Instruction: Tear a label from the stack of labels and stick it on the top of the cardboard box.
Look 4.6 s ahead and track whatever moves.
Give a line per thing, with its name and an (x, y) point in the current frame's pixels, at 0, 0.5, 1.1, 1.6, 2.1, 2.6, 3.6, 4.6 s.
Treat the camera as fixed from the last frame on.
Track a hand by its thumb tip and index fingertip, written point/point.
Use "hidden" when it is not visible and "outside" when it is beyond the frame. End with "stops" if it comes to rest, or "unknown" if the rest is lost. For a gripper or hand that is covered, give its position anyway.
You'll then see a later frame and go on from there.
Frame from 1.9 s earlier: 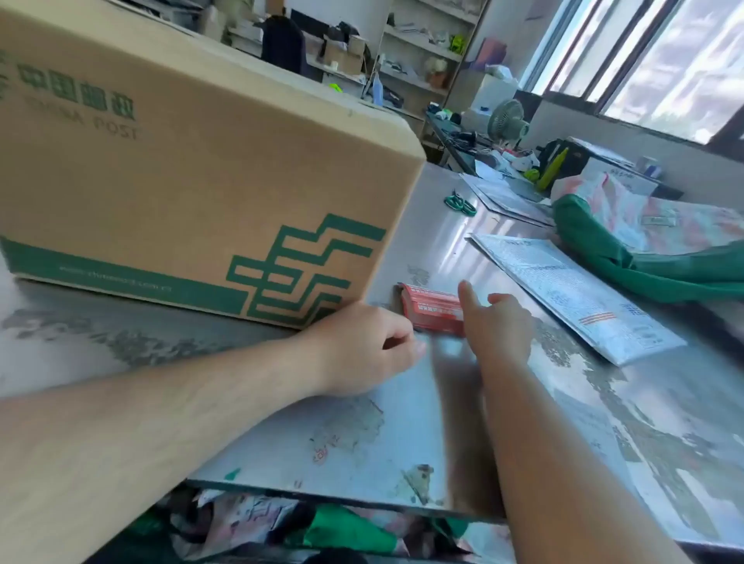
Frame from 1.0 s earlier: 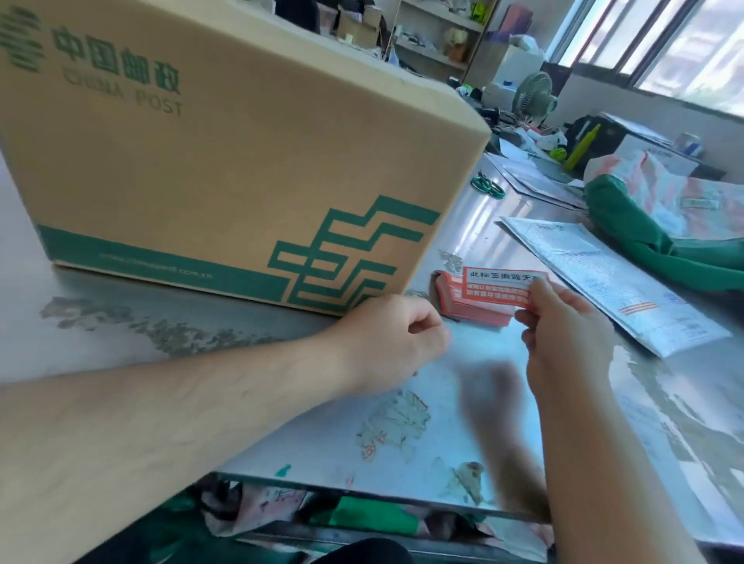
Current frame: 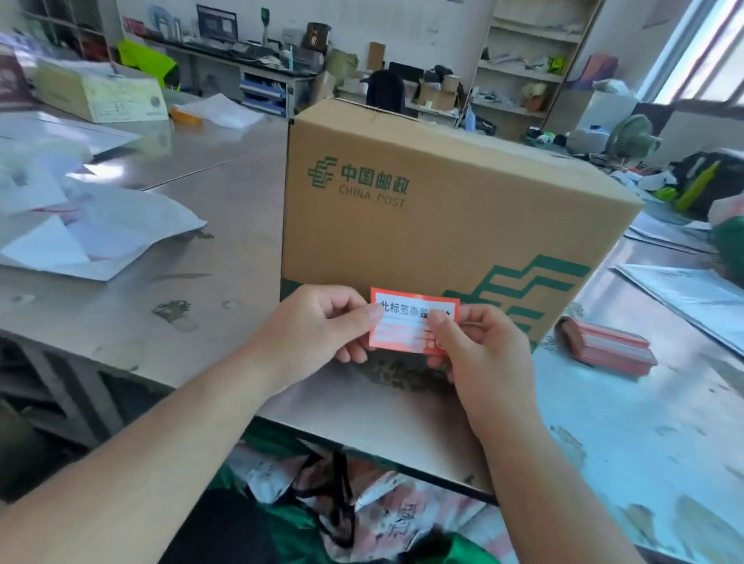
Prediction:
red and white label: (413, 322) (414, 313) (389, 309) (394, 319) (394, 321) stops
left hand: (376, 307)/(376, 334) (385, 302)/(383, 329) (374, 297)/(383, 317) (376, 300)/(392, 313) (383, 305)/(386, 312) (383, 322)/(385, 324) (380, 320)/(383, 326) (388, 325)/(393, 323)
right hand: (437, 311)/(444, 321) (418, 324)/(457, 306) (417, 331)/(392, 308) (424, 335)/(391, 314) (431, 329)/(386, 317) (432, 326)/(386, 319) (428, 327)/(386, 317) (452, 325)/(392, 318)

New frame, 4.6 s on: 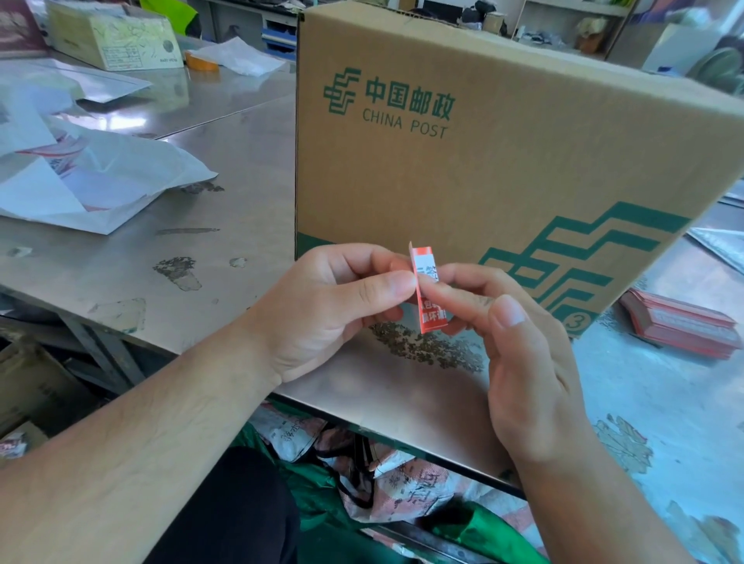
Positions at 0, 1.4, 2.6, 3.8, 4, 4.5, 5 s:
red and white label: (429, 290) (409, 285) (429, 300) (438, 288) (433, 282) (503, 220) (522, 74)
white backing paper with red edge: hidden hidden hidden (380, 282) (354, 272) (310, 208) hidden
left hand: (416, 291)/(421, 289) (407, 289)/(415, 294) (425, 317)/(426, 320) (385, 277)/(359, 280) (352, 260)/(319, 261) (362, 145)/(359, 162) (537, 83)/(435, 7)
right hand: (497, 292)/(421, 282) (467, 304)/(413, 286) (460, 277)/(423, 307) (486, 267)/(447, 292) (488, 256)/(440, 278) (571, 164)/(533, 205) (579, 36)/(605, 65)

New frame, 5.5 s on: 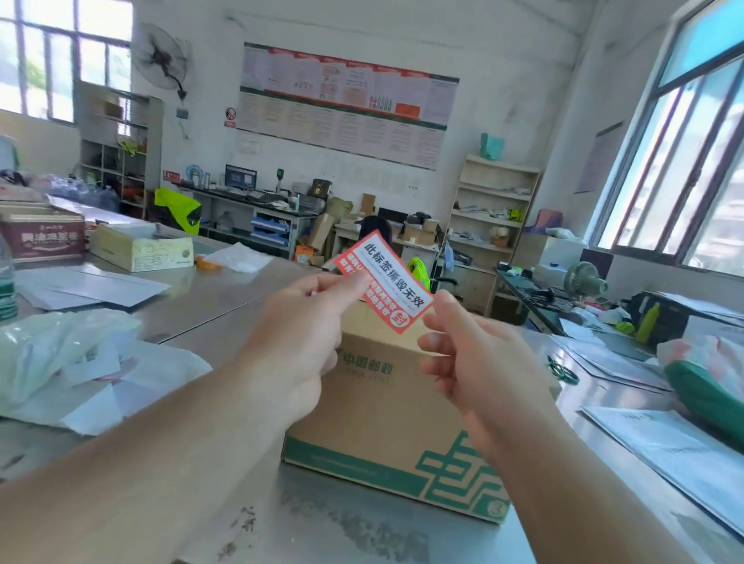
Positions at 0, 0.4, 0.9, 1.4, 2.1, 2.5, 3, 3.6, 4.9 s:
red and white label: (384, 280) (390, 262) (374, 270) (370, 281) (371, 300) stops
left hand: (367, 271)/(369, 292) (373, 244)/(379, 266) (351, 247)/(349, 275) (358, 263)/(343, 284) (362, 285)/(338, 297) (360, 289)/(334, 299) (358, 291)/(327, 298) (364, 296)/(327, 309) (348, 292)/(309, 310)
right hand: (437, 295)/(417, 323) (425, 277)/(415, 292) (404, 271)/(402, 277) (389, 281)/(395, 291) (390, 301)/(406, 306) (394, 299)/(410, 313) (388, 299)/(412, 312) (374, 306)/(417, 322) (398, 316)/(421, 327)

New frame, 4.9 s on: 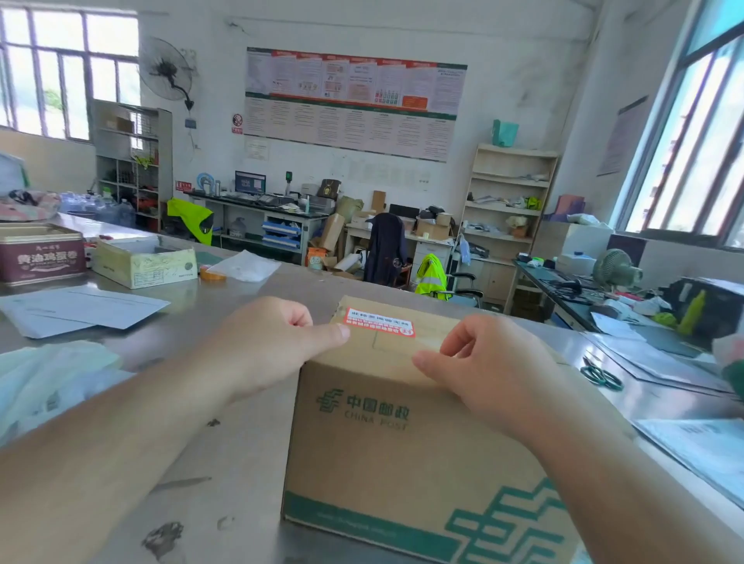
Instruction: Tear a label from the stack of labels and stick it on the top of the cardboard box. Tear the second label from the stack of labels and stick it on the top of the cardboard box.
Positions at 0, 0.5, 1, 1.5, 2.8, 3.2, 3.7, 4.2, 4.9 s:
red and white label: hidden hidden (650, 556) (650, 556) (631, 561) (625, 563) outside outside outside
white backing paper with red edge: hidden (392, 497) outside outside outside outside hidden hidden (423, 563)
left hand: (349, 318)/(300, 346) (461, 489)/(395, 530) outside outside outside outside (503, 547)/outside (504, 534)/outside (470, 558)/outside
right hand: (414, 346)/(444, 358) (509, 498)/(553, 539) outside (636, 554)/(622, 550) (623, 542)/outside (656, 553)/outside outside outside outside

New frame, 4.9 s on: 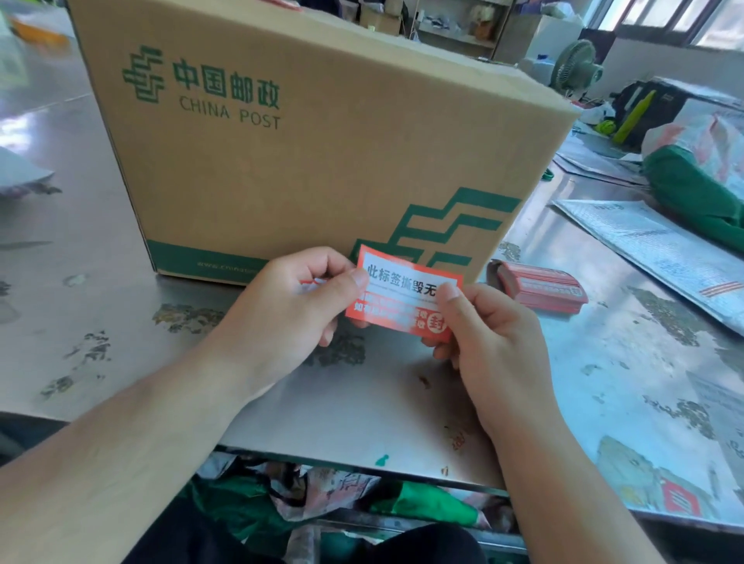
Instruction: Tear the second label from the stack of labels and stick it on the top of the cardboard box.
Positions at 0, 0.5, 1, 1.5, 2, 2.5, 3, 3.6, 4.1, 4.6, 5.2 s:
red and white label: (403, 295) (387, 291) (378, 294) (381, 296) (384, 312) (384, 318) (392, 314) (386, 314) stops
white backing paper with red edge: (314, 283) (310, 282) (305, 282) (309, 286) (313, 291) (318, 295) (314, 296) (318, 297) (315, 290) (321, 297) (322, 297)
left hand: (368, 274)/(357, 300) (350, 271)/(332, 300) (359, 273)/(345, 299) (362, 263)/(364, 308) (380, 283)/(381, 301) (378, 304)/(377, 308) (376, 305)/(384, 319) (381, 316)/(378, 314) (380, 305)/(373, 308) (374, 305)/(377, 315) (381, 310)/(375, 317)
right hand: (447, 285)/(425, 305) (449, 301)/(435, 293) (415, 320)/(387, 293) (423, 331)/(391, 293) (416, 344)/(387, 300) (408, 354)/(383, 306) (417, 338)/(387, 305) (412, 344)/(385, 305) (417, 338)/(392, 295) (404, 350)/(375, 301) (396, 356)/(368, 300)

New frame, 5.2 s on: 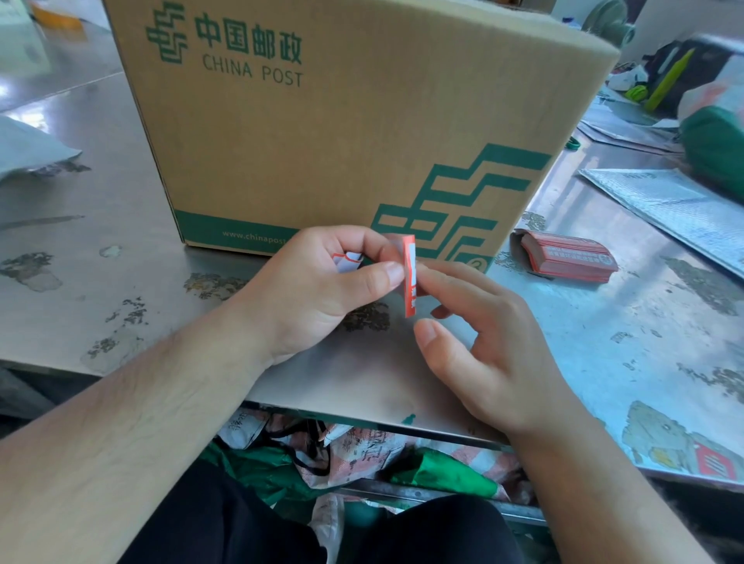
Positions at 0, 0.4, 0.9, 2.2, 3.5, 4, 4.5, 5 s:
red and white label: (409, 274) (406, 274) (406, 276) (417, 279) (425, 273) (415, 281) (412, 275) (408, 271)
white backing paper with red edge: (348, 261) (347, 259) (349, 263) (366, 283) (338, 253) (351, 262) (335, 246) hidden
left hand: (406, 273)/(401, 279) (392, 270)/(394, 281) (400, 275)/(404, 282) (416, 307)/(412, 311) (395, 265)/(387, 271) (417, 265)/(383, 283) (365, 248)/(360, 243) (379, 211)/(362, 212)
right hand: (422, 317)/(393, 264) (423, 314)/(395, 263) (434, 308)/(401, 265) (452, 277)/(434, 313) (464, 261)/(439, 283) (453, 266)/(434, 295) (457, 265)/(438, 293) (469, 255)/(441, 288)

